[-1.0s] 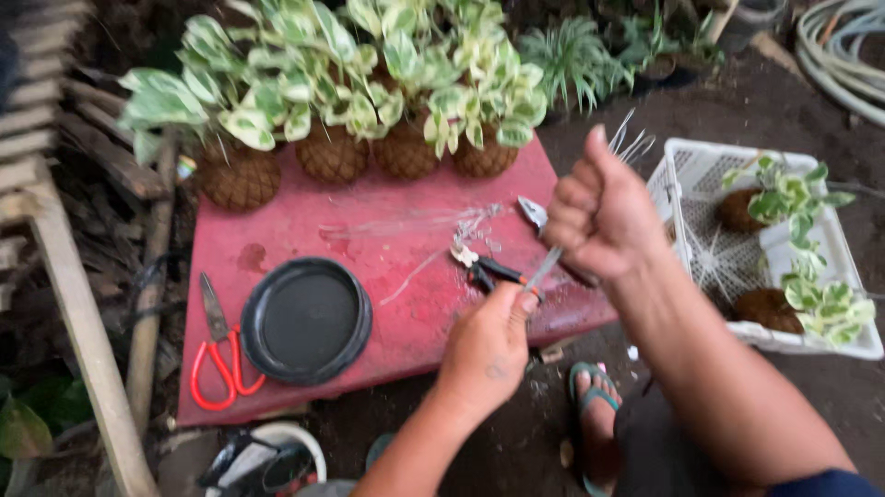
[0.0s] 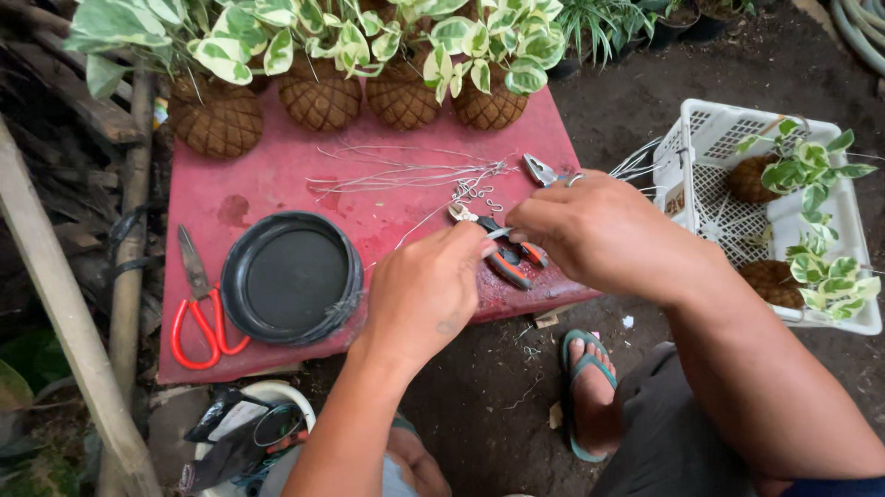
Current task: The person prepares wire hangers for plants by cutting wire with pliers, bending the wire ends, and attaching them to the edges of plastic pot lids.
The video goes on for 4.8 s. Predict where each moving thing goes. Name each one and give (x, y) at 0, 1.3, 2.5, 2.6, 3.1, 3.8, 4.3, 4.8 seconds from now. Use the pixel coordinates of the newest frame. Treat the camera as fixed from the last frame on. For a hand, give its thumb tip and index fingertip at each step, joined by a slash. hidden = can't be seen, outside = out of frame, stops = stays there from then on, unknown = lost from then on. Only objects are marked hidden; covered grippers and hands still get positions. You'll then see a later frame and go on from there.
bundle of thin silver wires: (499, 233) (448, 214) (418, 259) (416, 261) (389, 250) (369, 219) (193, 280) (254, 284)
stack of black plastic pot lids: (292, 277) (292, 277) (292, 277) (292, 277) (292, 277) (292, 277) (292, 277) (303, 256)
left hand: (481, 248)/(478, 251) (432, 188)/(425, 210) (379, 184)/(389, 186) (376, 185)/(389, 182) (385, 186)/(411, 238) (376, 215)/(408, 226) (203, 262)/(198, 275) (279, 278)/(273, 278)
right hand: (529, 245)/(518, 226) (473, 229)/(461, 249) (442, 279)/(432, 305) (443, 297)/(433, 308) (433, 292)/(430, 272) (404, 283)/(401, 261) (362, 227)/(393, 224) (370, 195)/(369, 214)

